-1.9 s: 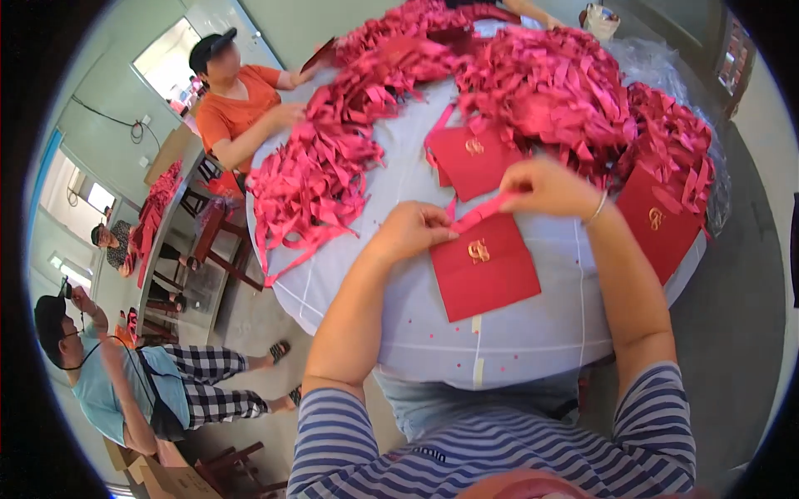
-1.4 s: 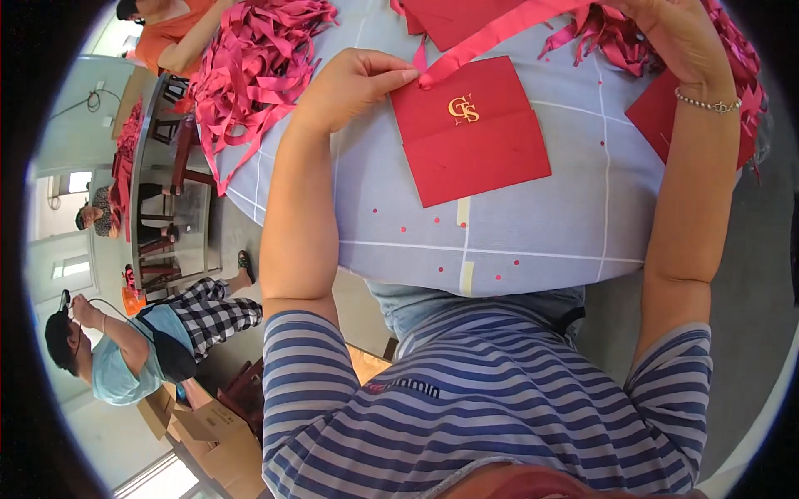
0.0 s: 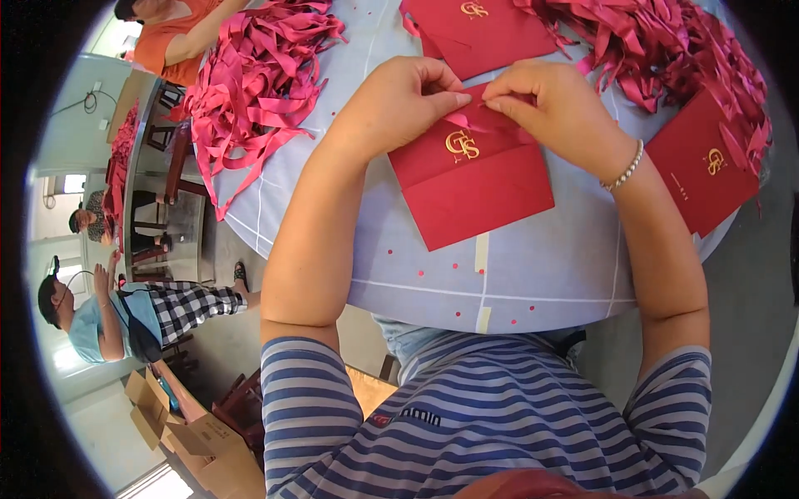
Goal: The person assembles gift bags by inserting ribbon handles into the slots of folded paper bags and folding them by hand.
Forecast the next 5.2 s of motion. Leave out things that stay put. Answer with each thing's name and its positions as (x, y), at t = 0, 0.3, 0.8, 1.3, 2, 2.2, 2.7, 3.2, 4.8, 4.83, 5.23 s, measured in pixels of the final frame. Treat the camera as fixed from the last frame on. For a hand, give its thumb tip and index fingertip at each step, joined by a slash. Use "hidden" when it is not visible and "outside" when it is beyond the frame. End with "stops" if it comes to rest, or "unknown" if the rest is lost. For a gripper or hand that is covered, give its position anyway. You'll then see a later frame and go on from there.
red paper gift bag with gold logo: (472, 172) (477, 167) (491, 144) (497, 167) (517, 289) (514, 317) (492, 330) (499, 353) (467, 420) (460, 411) (467, 257)
pink satin ribbon handle: (481, 122) (486, 118) (504, 81) (510, 93) (568, 271) (574, 305) (533, 247) (517, 266) (594, 140) (589, 138) (583, 141)
left hand: (466, 101)/(461, 103) (468, 93)/(459, 95) (477, 82)/(479, 75) (492, 101)/(488, 82) (557, 237)/(567, 212) (560, 281)/(565, 261) (515, 335)/(523, 309) (520, 307)/(526, 292) outside/(494, 373) outside/(480, 352) (424, 70)/(417, 76)
right hand: (496, 105)/(496, 97) (502, 94)/(499, 87) (500, 69)/(500, 66) (518, 69)/(529, 64) (583, 197)/(593, 198) (592, 255)/(596, 245) (623, 76)/(586, 87) (531, 138)/(525, 152) (662, 51)/(655, 61) (660, 50)/(653, 61) (643, 77)/(642, 80)

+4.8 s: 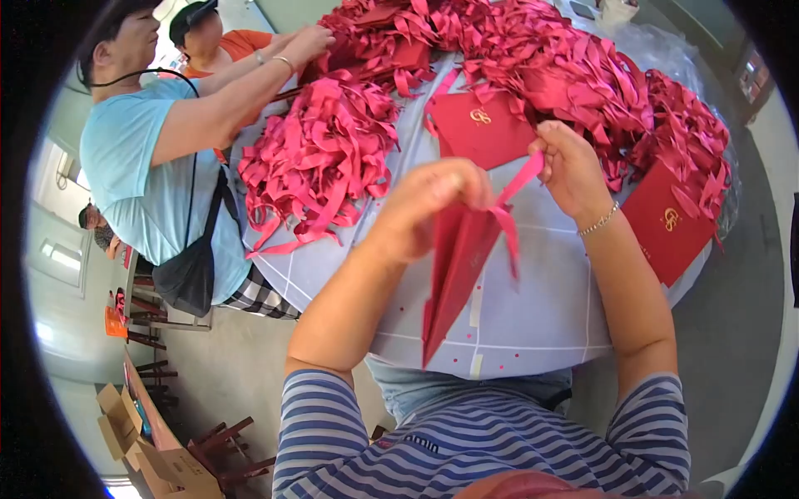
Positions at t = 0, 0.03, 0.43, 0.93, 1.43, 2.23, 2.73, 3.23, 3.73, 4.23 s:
red paper gift bag with gold logo: (457, 268) (454, 265) (456, 246) (463, 256) (472, 263) (499, 235) (493, 256) (500, 260) (497, 255) (498, 249)
pink satin ribbon handle: hidden hidden hidden hidden (532, 108) (525, 151) (520, 154) (525, 153) (525, 148) (522, 147)
left hand: (440, 188)/(460, 211) (434, 180)/(455, 205) (437, 153)/(434, 156) (474, 201)/(473, 194) (463, 205)/(454, 197) (466, 186)/(465, 191) (451, 179)/(442, 177) (481, 211)/(479, 204) (477, 220)/(484, 200) (478, 220)/(476, 204)
right hand: (542, 128)/(539, 134) (541, 128)/(538, 135) (549, 144)/(550, 147) (530, 161)/(524, 141) (534, 118)/(541, 109) (493, 211)/(490, 180) (489, 224)/(501, 204) (497, 227)/(511, 209) (499, 216)/(516, 202) (503, 211)/(516, 197)

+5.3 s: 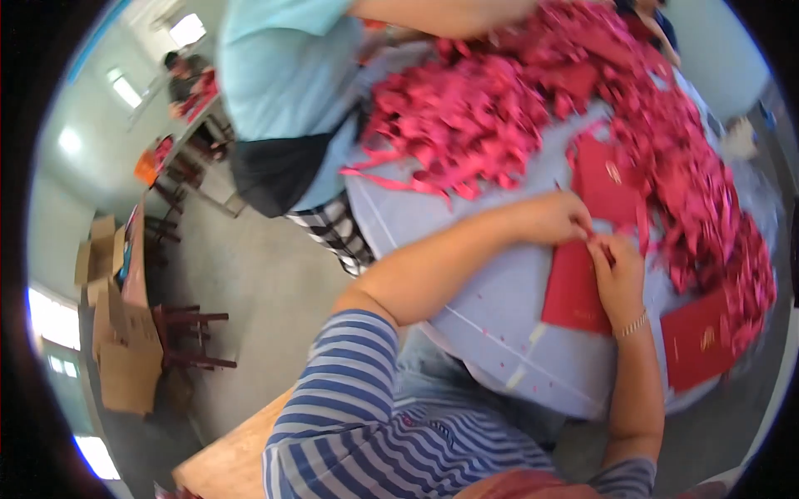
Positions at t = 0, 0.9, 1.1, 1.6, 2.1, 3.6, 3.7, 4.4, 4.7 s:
red paper gift bag with gold logo: (581, 287) (582, 275) (582, 278) (581, 282) (582, 279) (584, 311) (581, 314) (571, 322) (584, 307)
pink satin ribbon handle: (640, 228) (636, 230) (638, 231) (636, 233) (636, 231) (629, 242) (627, 244) (582, 282) (584, 249)
left hand: (582, 239)/(584, 233) (576, 221)/(584, 223) (574, 230)/(583, 228) (570, 227)/(581, 227) (574, 228)/(585, 229) (555, 258)/(570, 260) (553, 262)/(570, 265) (552, 257)/(565, 259) (539, 215)/(555, 213)
right hand: (596, 245)/(597, 244) (597, 238)/(601, 238) (594, 240)/(598, 238) (593, 245)/(595, 243) (591, 242)/(596, 240) (571, 278)/(587, 270) (569, 282)/(585, 273) (583, 273)/(583, 269) (598, 268)/(600, 267)

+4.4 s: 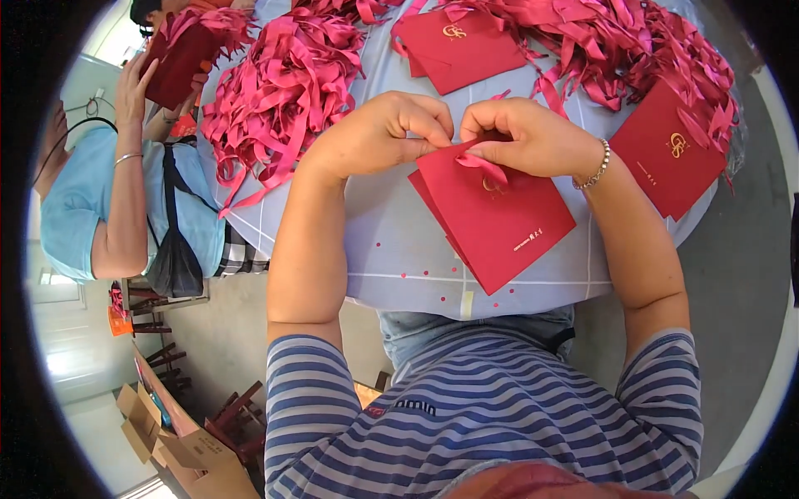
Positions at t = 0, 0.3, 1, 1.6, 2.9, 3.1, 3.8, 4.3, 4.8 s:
red paper gift bag with gold logo: (494, 212) (499, 189) (480, 194) (455, 155) (462, 171) (464, 172) (472, 178) (473, 179) (465, 207)
pink satin ribbon handle: (481, 163) (464, 128) (467, 142) (488, 97) (484, 145) (487, 143) (502, 116) (515, 139) (508, 188)
left hand: (430, 159)/(445, 151) (401, 125)/(415, 112) (456, 137)/(465, 124) (426, 118)/(431, 94) (454, 127)/(452, 103) (442, 127)/(449, 99) (447, 130)/(455, 104) (456, 135)/(457, 104) (451, 154)/(471, 144)
right hand: (475, 154)/(473, 150) (487, 138)/(489, 136) (505, 148)/(507, 137) (573, 63)/(565, 48) (474, 110)/(478, 106) (475, 110)/(480, 108) (481, 114)/(487, 111) (495, 103)/(487, 87) (489, 140)/(491, 130)

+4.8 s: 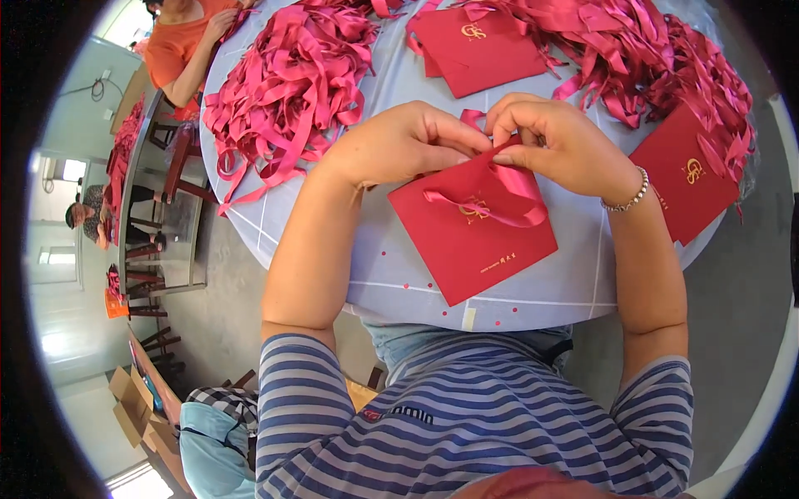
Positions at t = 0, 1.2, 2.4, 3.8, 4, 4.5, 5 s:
red paper gift bag with gold logo: (476, 222) (507, 231) (678, 146) (673, 174) stops
red paper gift bag with gold logo: (479, 49) (479, 49) (479, 49) (469, 154) (481, 155) (472, 157) (485, 153)
pink satin ribbon handle: (472, 120) (442, 148) hidden hidden hidden hidden hidden
pink satin ribbon handle: (522, 206) (500, 157) (698, 102) (702, 154) stops
left hand: (466, 166)/(487, 157) (439, 120)/(442, 124) (449, 99)/(453, 93) (464, 118)/(452, 83) (461, 132)/(452, 93) (442, 138)/(444, 96) (444, 137)/(433, 107)
right hand: (507, 154)/(510, 144) (554, 172)/(562, 164) (715, 171)/(716, 182) (475, 190)/(465, 146) (473, 185)/(472, 145) (463, 184)/(471, 151) (555, 97)/(549, 89)

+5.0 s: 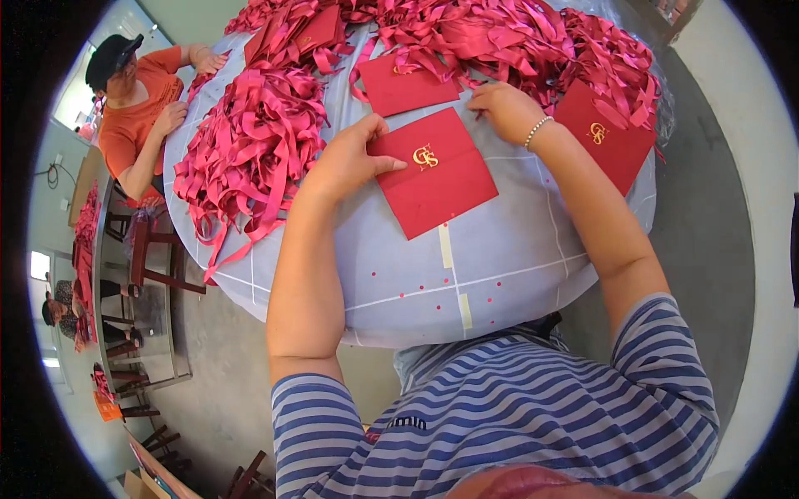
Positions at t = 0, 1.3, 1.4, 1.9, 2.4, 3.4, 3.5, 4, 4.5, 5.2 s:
pink satin ribbon handle: (478, 90) (458, 108) (458, 107) (461, 106) (459, 111) (458, 112) (459, 111) (459, 116) (460, 133) (476, 109)
left hand: (395, 170)/(381, 147) (403, 176)/(407, 143) (406, 176)/(408, 146) (408, 172)/(405, 148) (407, 174)/(411, 142) (411, 171)/(410, 147) (410, 170)/(409, 147) (406, 167)/(406, 150) (408, 170)/(413, 145) (415, 170)/(413, 152)
right hand: (477, 113)/(471, 108) (425, 148)/(426, 144) (423, 150)/(425, 146) (421, 151)/(424, 150) (430, 144)/(431, 143) (427, 152)/(427, 152) (428, 153)/(428, 152) (424, 155)/(421, 153) (440, 143)/(442, 138) (434, 151)/(431, 148)

